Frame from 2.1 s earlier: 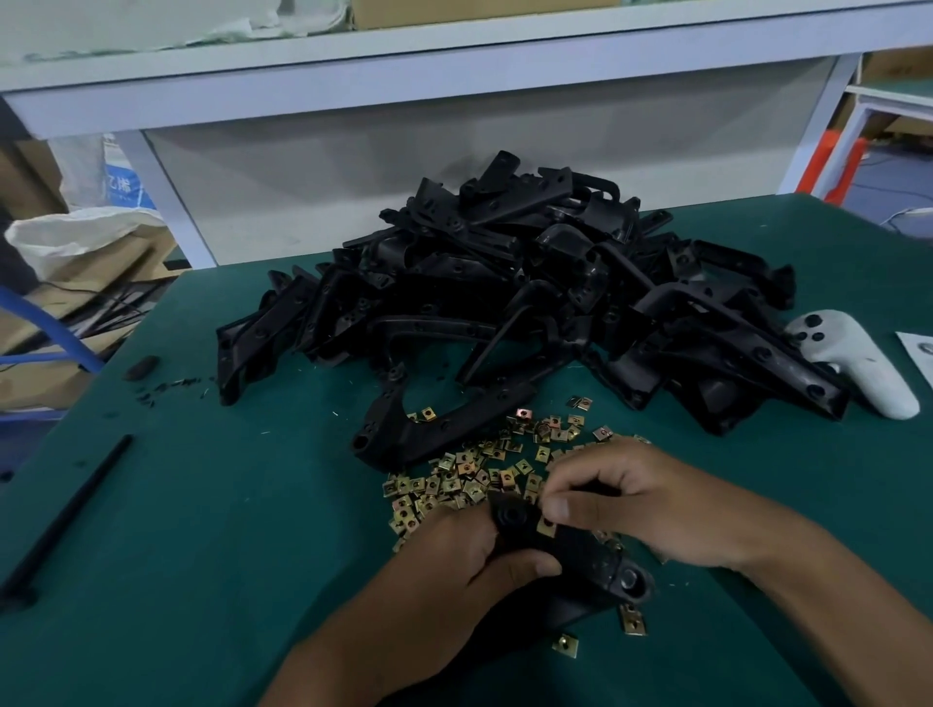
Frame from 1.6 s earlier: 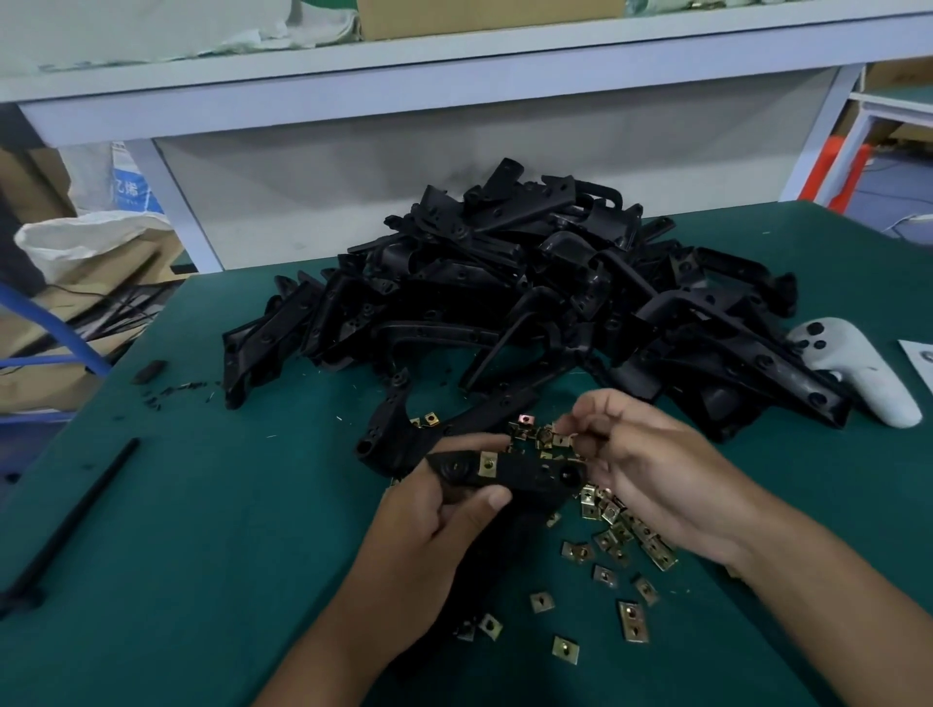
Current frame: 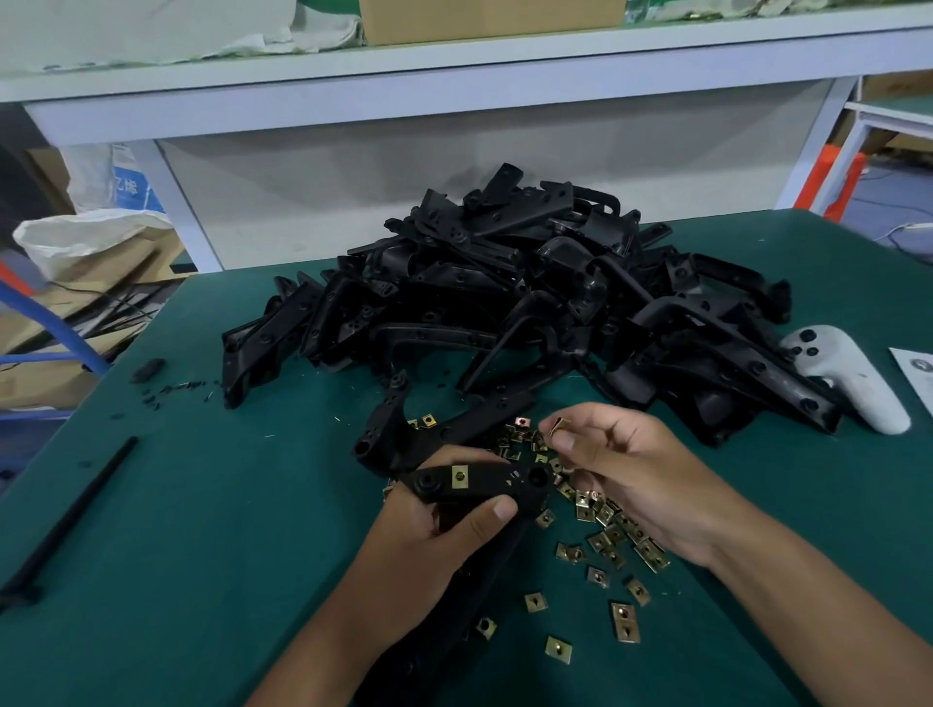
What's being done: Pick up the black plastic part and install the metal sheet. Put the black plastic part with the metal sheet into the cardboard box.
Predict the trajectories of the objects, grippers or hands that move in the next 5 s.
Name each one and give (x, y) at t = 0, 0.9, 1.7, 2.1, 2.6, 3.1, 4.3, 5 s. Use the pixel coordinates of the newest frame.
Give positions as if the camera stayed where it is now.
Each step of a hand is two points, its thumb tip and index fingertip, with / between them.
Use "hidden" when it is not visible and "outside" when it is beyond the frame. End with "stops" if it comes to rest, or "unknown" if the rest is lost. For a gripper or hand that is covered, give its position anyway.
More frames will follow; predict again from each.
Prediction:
black plastic part: (478, 561) (480, 578) (487, 589) (480, 582) (471, 563) (881, 702) hidden hidden
black plastic part: (446, 434) (446, 434) (446, 434) (446, 434) (446, 434) hidden (476, 420) (373, 425)
brass metal clip: (461, 477) (473, 489) (485, 500) (478, 491) (458, 469) (837, 552) hidden hidden
brass metal clip: (555, 427) (541, 459) (537, 485) (531, 480) (511, 467) outside hidden hidden
left hand: (511, 491)/(512, 468) (525, 509)/(525, 492) (530, 527)/(524, 517) (528, 517)/(518, 507) (504, 491)/(491, 481) (904, 605)/(886, 535) (462, 430)/(432, 386) (305, 407)/(279, 398)
right hand: (552, 439)/(530, 428) (546, 450)/(530, 447) (540, 477)/(528, 474) (534, 467)/(520, 467) (522, 495)/(499, 450) (931, 576)/(912, 502) (565, 522)/(551, 475) (499, 474)/(486, 470)

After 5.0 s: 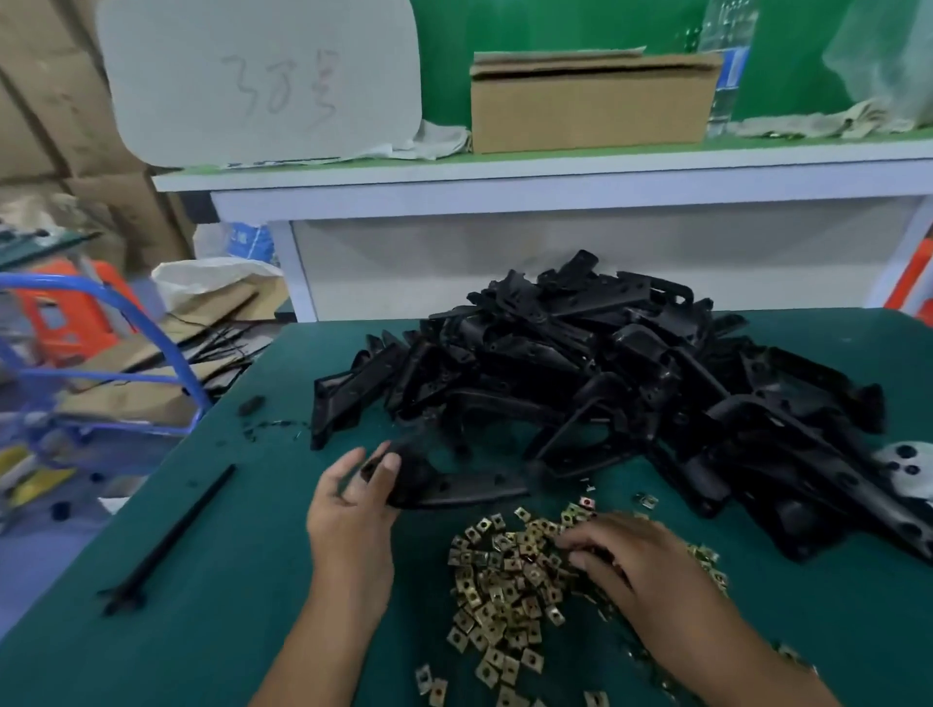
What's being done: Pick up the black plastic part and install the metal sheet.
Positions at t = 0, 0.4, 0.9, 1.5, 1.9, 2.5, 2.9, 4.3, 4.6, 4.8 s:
black plastic part: (445, 485) (513, 582) (526, 617) (522, 625) (519, 607) (507, 589) (500, 587) (530, 620) (530, 627) (530, 638)
brass metal clip: hidden (598, 499) (578, 525) (579, 539) (551, 518) (526, 500) (502, 495) (532, 518) (534, 521) (539, 524)
left hand: (389, 461)/(365, 449) (504, 516)/(513, 489) (557, 552)/(557, 511) (558, 551)/(560, 507) (538, 524)/(528, 489) (517, 506)/(509, 489) (528, 523)/(515, 479) (575, 575)/(539, 518) stops
right hand: (566, 555)/(552, 548) (600, 506)/(594, 489) (591, 526)/(576, 521) (590, 533)/(573, 523) (573, 534)/(548, 499) (581, 567)/(575, 555) (577, 566)/(577, 553) (588, 532)/(585, 512) (595, 539)/(584, 524) (600, 546)/(592, 534)

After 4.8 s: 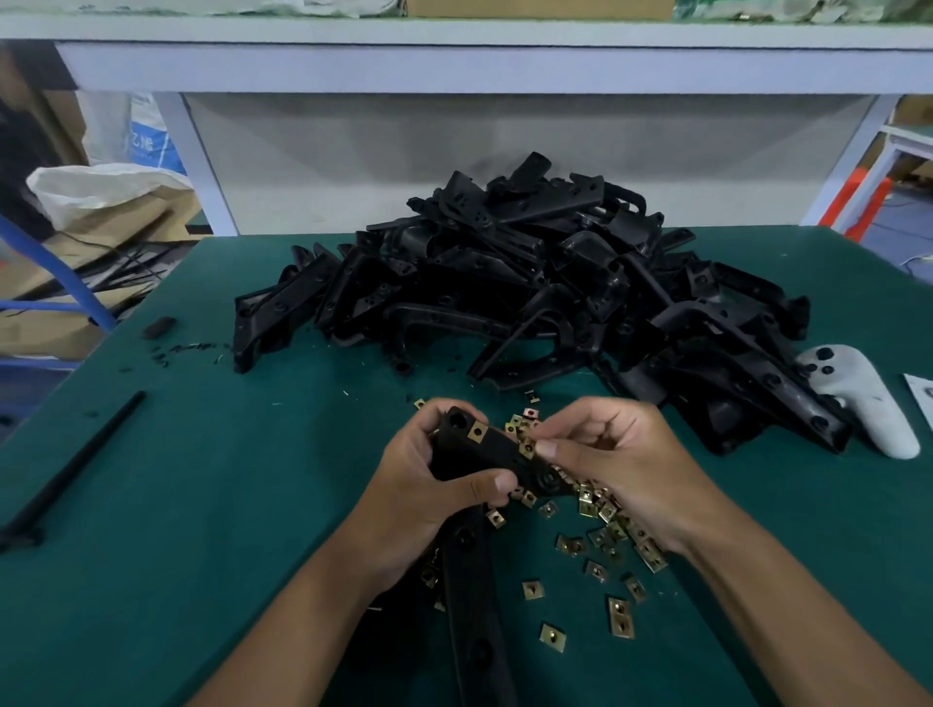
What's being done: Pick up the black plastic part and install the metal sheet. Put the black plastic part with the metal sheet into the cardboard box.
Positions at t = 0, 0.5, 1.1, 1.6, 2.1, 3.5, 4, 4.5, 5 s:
black plastic part: (465, 539) (469, 537) (562, 510) outside hidden hidden hidden hidden hidden
black plastic part: hidden hidden hidden hidden hidden (453, 369) (396, 402) (451, 468) (481, 533)
black plastic part: hidden hidden hidden hidden hidden (601, 430) (606, 439) (583, 416) hidden
black plastic part: hidden hidden hidden hidden hidden (746, 418) (718, 432) (690, 446) (690, 446)
brass metal clip: (478, 431) (475, 431) (518, 431) outside hidden hidden hidden hidden hidden
brass metal clip: (528, 446) (518, 456) (569, 426) outside hidden hidden hidden hidden hidden
left hand: (516, 480)/(483, 429) (516, 475)/(482, 432) (534, 449)/(553, 436) outside outside (418, 414)/(400, 393) (317, 379)/(350, 389) (430, 420)/(423, 394) (516, 475)/(473, 438)
right hand: (539, 449)/(532, 439) (533, 450)/(520, 418) (575, 429)/(574, 394) outside outside (612, 444)/(592, 374) (630, 460)/(579, 395) (507, 562)/(508, 515) (545, 442)/(535, 438)

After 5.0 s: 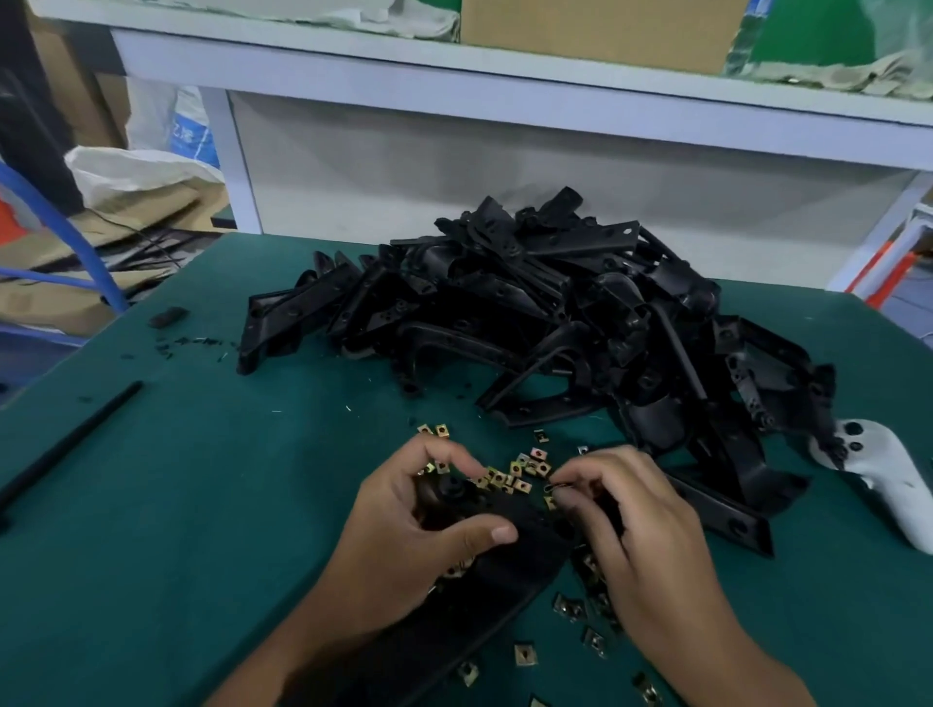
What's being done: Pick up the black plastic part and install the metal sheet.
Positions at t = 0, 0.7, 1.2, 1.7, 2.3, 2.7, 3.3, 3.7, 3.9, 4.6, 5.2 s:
black plastic part: (481, 590) (481, 629) (470, 637) (481, 638) (489, 631) (513, 618) (506, 602) (508, 617) (508, 621) (502, 612) (507, 622)
brass metal clip: (553, 496) (548, 511) (532, 513) (526, 524) (540, 531) (552, 505) (551, 505) (548, 524) (542, 537) (554, 512) (543, 535)
left hand: (525, 529)/(482, 482) (527, 534)/(521, 526) (529, 533)/(513, 528) (522, 523)/(518, 533) (532, 533)/(542, 541) (534, 554)/(500, 527) (528, 549)/(531, 535) (536, 568)/(545, 555) (542, 578)/(540, 555) (535, 564)/(535, 538) (538, 575)/(536, 551)
right hand: (558, 494)/(547, 487) (553, 511)/(555, 513) (545, 526)/(540, 503) (532, 519)/(513, 500) (518, 548)/(525, 519) (551, 496)/(537, 502) (566, 499)/(543, 486) (549, 512)/(550, 510) (550, 525)/(543, 524) (565, 498)/(553, 496) (552, 528)/(546, 526)

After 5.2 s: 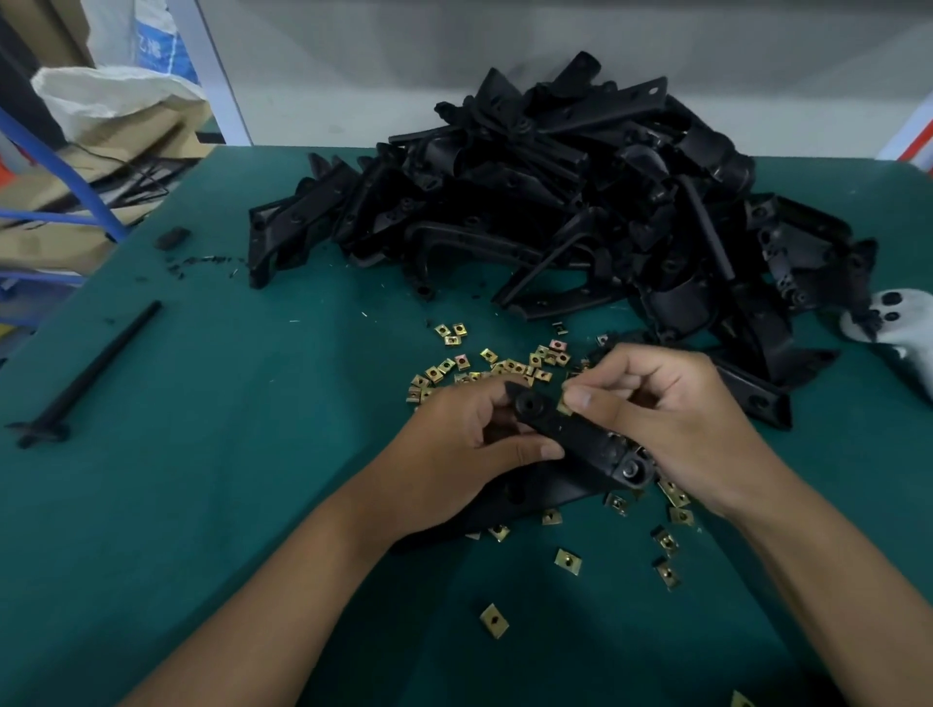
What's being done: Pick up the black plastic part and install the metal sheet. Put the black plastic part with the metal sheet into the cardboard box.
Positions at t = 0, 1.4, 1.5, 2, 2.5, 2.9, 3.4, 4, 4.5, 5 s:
black plastic part: (532, 484) (502, 383) (505, 382) (524, 398) (530, 406) (529, 406) (529, 406) (515, 390) (580, 449) outside
brass metal clip: (564, 405) (486, 360) (487, 359) (506, 374) (514, 378) (513, 379) (515, 380) (490, 361) (563, 353) outside
brass metal clip: hidden (593, 357) (595, 353) (602, 362) (579, 379) (569, 380) (573, 388) (543, 378) (638, 342) outside
left hand: (560, 444)/(558, 422) (543, 399)/(482, 334) (547, 399)/(482, 334) (563, 417)/(504, 346) (569, 425)/(516, 354) (569, 422)/(516, 354) (571, 422)/(516, 354) (548, 398)/(500, 349) (596, 381)/(566, 353) outside
right hand: (574, 398)/(567, 397) (599, 356)/(589, 331) (599, 356)/(588, 349) (606, 345)/(598, 355) (590, 361)/(581, 361) (582, 377)/(565, 362) (585, 382)/(570, 368) (554, 412)/(536, 357) (646, 359)/(621, 318) outside

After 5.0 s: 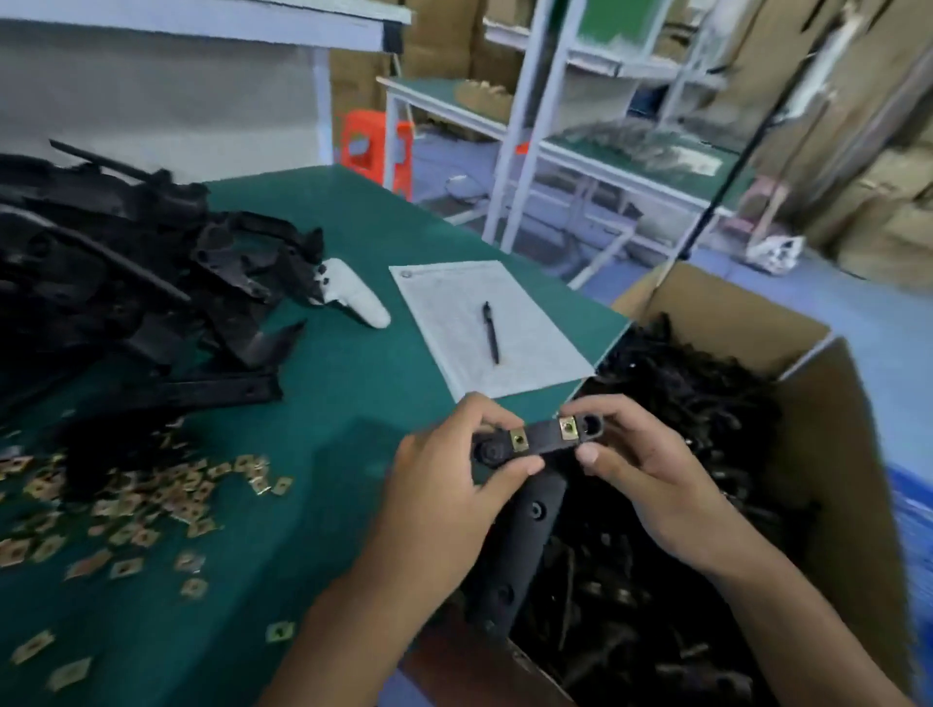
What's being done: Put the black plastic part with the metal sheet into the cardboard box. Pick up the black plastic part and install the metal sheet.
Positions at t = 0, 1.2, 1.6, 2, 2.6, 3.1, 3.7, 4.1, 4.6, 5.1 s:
black plastic part: (109, 452) (67, 410) outside outside outside outside outside outside outside outside
left hand: (538, 458)/(514, 430) outside outside outside outside outside outside outside outside outside
right hand: (569, 441)/(557, 413) (140, 376)/(126, 333) outside outside outside outside outside outside outside outside

